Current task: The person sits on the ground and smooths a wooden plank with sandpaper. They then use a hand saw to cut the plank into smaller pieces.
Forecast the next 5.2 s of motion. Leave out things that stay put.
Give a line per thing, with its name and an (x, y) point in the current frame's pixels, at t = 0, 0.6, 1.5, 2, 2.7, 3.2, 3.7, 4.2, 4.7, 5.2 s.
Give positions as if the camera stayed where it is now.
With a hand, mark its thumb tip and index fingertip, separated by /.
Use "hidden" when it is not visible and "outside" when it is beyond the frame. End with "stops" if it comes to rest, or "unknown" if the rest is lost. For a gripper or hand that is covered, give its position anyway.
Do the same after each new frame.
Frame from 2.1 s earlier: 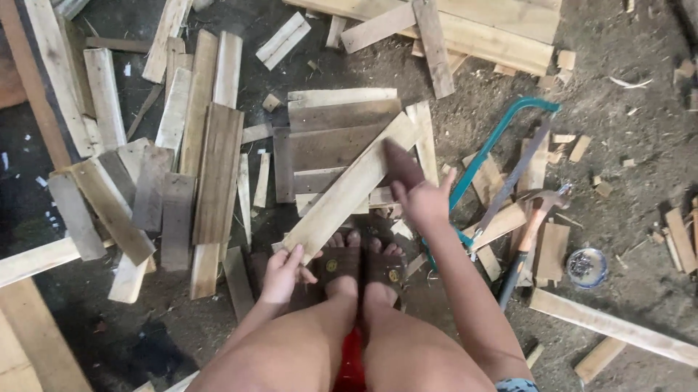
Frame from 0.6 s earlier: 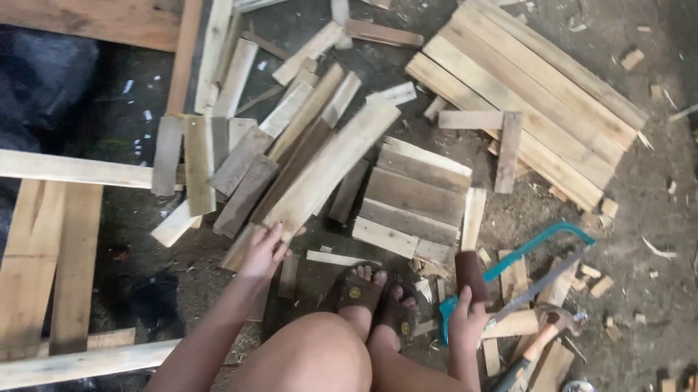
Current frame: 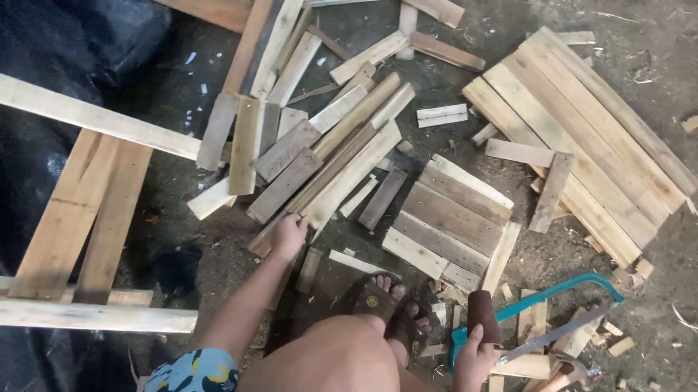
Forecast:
wide pale wooden plank: (349, 177) (429, 206) stops
reddish-brown sandpaper: (483, 317) (482, 353) (427, 326) stops
narrow pale wooden slat: (501, 258) (501, 258) (506, 262) (546, 251) (480, 256) (474, 255) (479, 264) (474, 262) (472, 264) (468, 260)
teal hacksaw: (540, 316) (540, 316) (540, 316) (540, 316) (540, 316) (540, 316) (540, 316) (534, 333) (531, 336) (612, 357)
left hand: (307, 219)/(302, 230) (339, 228)/(334, 219) (339, 244)/(341, 238) (343, 241)/(351, 236) (420, 254)/(438, 236) (426, 237)/(424, 232) (433, 269)/(448, 246) (442, 275)/(450, 246) stops
right hand: (480, 330)/(472, 335) (493, 358)/(501, 363) (476, 304)/(484, 308) (498, 302)/(507, 296) (481, 289)/(494, 278) (487, 279)/(489, 276) (512, 324)/(508, 320) (444, 364)/(454, 368) (434, 366)/(448, 366) outside

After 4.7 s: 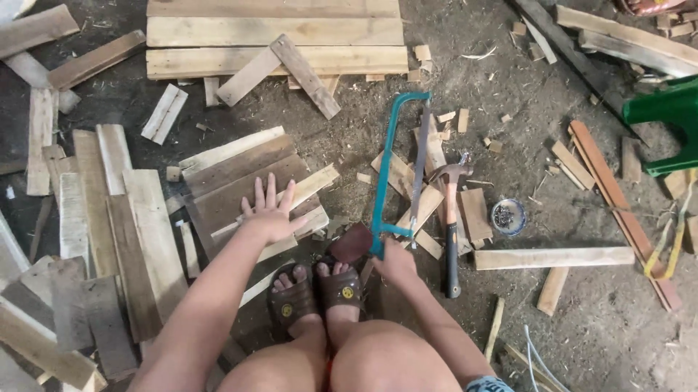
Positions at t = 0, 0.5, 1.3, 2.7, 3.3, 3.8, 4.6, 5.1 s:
teal hacksaw: (401, 172) (426, 150) (323, 149) (343, 163) (355, 162) (380, 177) (326, 144) (355, 178)
left hand: (305, 215)/(290, 183) (301, 214)/(288, 182) (300, 210)/(288, 182) (315, 188)/(294, 165) (325, 195)/(298, 168) (324, 195)/(301, 169) (311, 189)/(296, 168) (310, 192)/(301, 169)
right hand: (376, 260)/(386, 246) (428, 239)/(433, 244) (366, 239)/(372, 245) (366, 233)/(370, 241) (379, 238)/(385, 253) (408, 244)/(412, 264) (361, 209)/(368, 227) (399, 244)/(403, 265)

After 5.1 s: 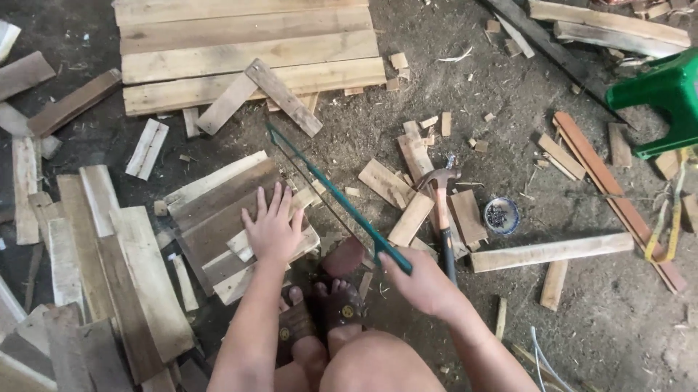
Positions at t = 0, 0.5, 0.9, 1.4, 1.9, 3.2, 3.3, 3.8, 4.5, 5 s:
teal hacksaw: (336, 200) (302, 167) (306, 164) (348, 224) (303, 167) (333, 205) (334, 199) (310, 169) (344, 236) (350, 228)
right hand: (386, 259)/(392, 279) (341, 234)/(348, 247) (346, 239)/(355, 255) (398, 294)/(407, 318) (339, 232)/(346, 248) (382, 267)/(393, 288) (383, 254)/(392, 280) (356, 238)/(362, 254) (397, 331)/(395, 331) (403, 298)/(408, 318)

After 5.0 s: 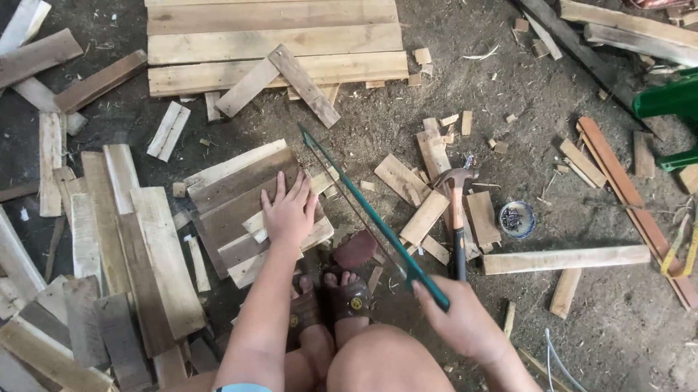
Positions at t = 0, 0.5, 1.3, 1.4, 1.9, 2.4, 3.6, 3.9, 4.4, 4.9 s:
teal hacksaw: (369, 218) (352, 196) (346, 191) (347, 188) (325, 159) (347, 191) (356, 188) (327, 160) (349, 200) (352, 190)
right hand: (419, 290)/(423, 311) (395, 252)/(412, 282) (374, 247)/(384, 271) (380, 247)/(390, 268) (363, 231)/(369, 248) (385, 256)/(389, 270) (403, 241)/(416, 265) (367, 218)/(374, 236) (392, 269)/(395, 281) (388, 247)/(401, 268)

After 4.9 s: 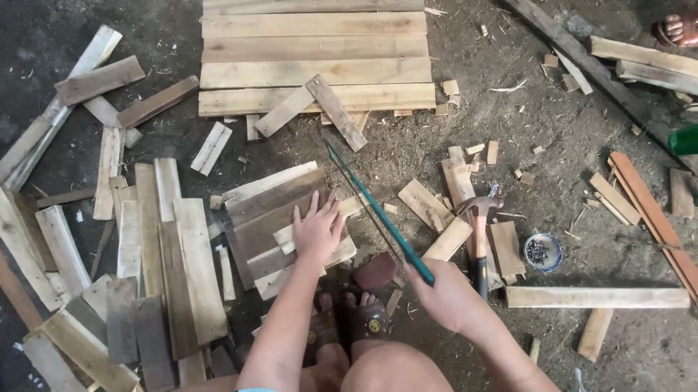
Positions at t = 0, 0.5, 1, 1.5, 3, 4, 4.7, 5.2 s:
teal hacksaw: (377, 213) (356, 189) (384, 226) (382, 212) (378, 226) (348, 179) (372, 224) (367, 208)
right hand: (411, 271)/(423, 294) (391, 255)/(397, 273) (424, 294)/(435, 318) (428, 266)/(442, 293) (422, 309)/(425, 324) (390, 251)/(395, 266) (416, 307)/(419, 323) (408, 264)/(420, 291)

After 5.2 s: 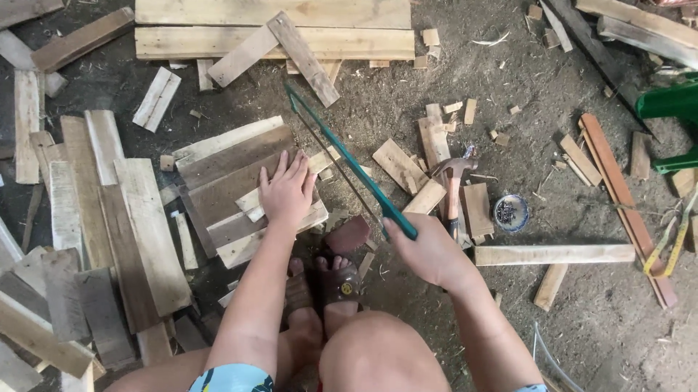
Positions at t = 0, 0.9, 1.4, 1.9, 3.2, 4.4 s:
teal hacksaw: (347, 163) (351, 158) (338, 152) (326, 125) (332, 131) (344, 153)
right hand: (389, 224)/(401, 251) (389, 214)/(396, 242) (375, 227)/(380, 241) (364, 193)/(370, 211) (373, 206)/(379, 219) (381, 231)/(382, 240)

